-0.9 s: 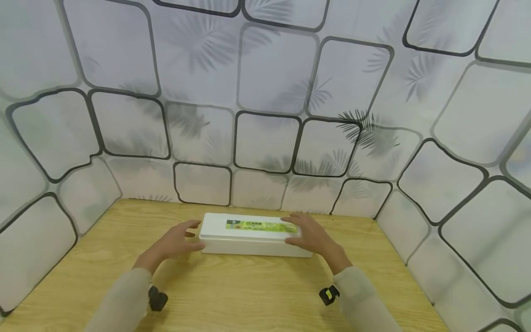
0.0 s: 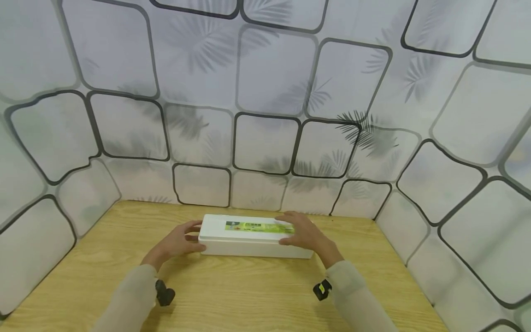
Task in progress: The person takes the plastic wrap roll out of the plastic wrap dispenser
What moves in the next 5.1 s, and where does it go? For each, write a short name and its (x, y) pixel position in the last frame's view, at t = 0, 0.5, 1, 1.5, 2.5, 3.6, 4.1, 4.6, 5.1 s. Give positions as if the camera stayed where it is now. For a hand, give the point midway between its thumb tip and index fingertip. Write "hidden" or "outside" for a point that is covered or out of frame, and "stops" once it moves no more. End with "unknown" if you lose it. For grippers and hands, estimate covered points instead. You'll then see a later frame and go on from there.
white dispenser lid with green label: (256, 228) (256, 228) (256, 228) (257, 228) (257, 229) (266, 222) (272, 221) (277, 220) (284, 220)
right hand: (277, 229) (272, 232) (267, 234) (263, 235) (264, 236) (272, 228) (277, 228) (282, 227) (289, 228)

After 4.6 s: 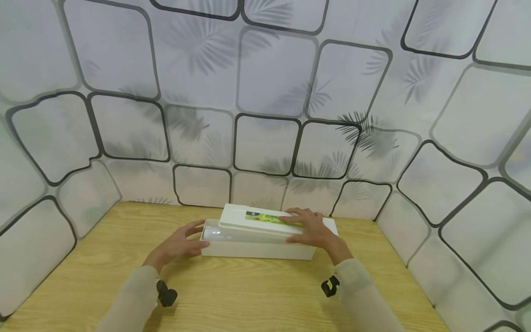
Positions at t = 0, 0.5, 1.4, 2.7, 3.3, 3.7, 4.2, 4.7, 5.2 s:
white dispenser lid with green label: (278, 221) (284, 221) (297, 222) (313, 223) (322, 224) (328, 225) (335, 224) (342, 226) (347, 229)
right hand: (282, 229) (289, 229) (301, 228) (316, 228) (324, 230) (330, 230) (336, 230) (342, 231) (346, 233)

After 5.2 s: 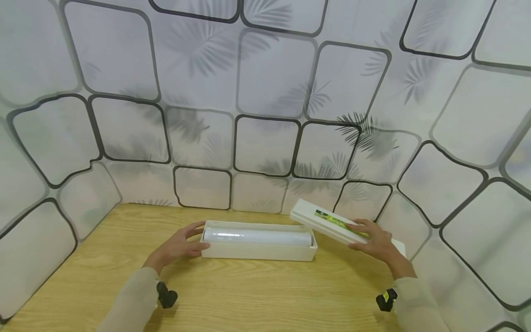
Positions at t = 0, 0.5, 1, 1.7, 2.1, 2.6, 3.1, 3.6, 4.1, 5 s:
white dispenser lid with green label: (348, 230) (354, 233) (357, 237) (356, 241) stops
right hand: (347, 234) (352, 237) (354, 240) (354, 245) (353, 247) (353, 247) (354, 249) (349, 244) (335, 239) (306, 234)

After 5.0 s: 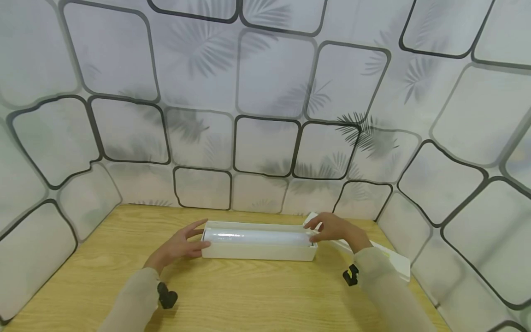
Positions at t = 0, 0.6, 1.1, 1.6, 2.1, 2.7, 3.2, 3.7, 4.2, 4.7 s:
right hand: (307, 234) (295, 236) (290, 237) (287, 237) (282, 238) (278, 237) (278, 235) (280, 233) (282, 231) (284, 227)

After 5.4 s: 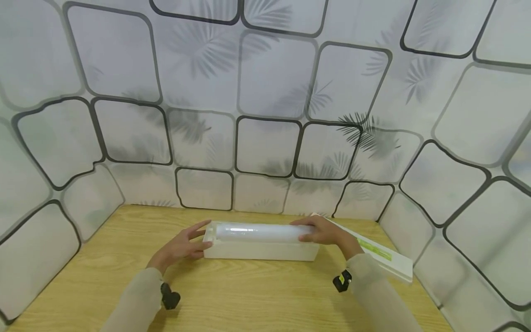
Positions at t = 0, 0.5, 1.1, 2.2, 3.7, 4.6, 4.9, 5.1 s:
plastic wrap roll: (272, 232) (273, 234) (277, 237) (282, 244) (294, 252) (302, 258) stops
right hand: (294, 231) (296, 233) (301, 235) (308, 241) (318, 249) (326, 254) stops

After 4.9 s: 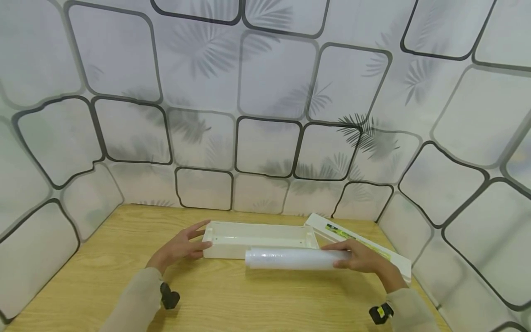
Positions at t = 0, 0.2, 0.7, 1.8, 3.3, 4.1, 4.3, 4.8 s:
plastic wrap roll: (303, 259) (305, 260) (309, 264) (314, 267) (325, 272) stops
right hand: (326, 256) (328, 257) (331, 261) (336, 264) (347, 269) stops

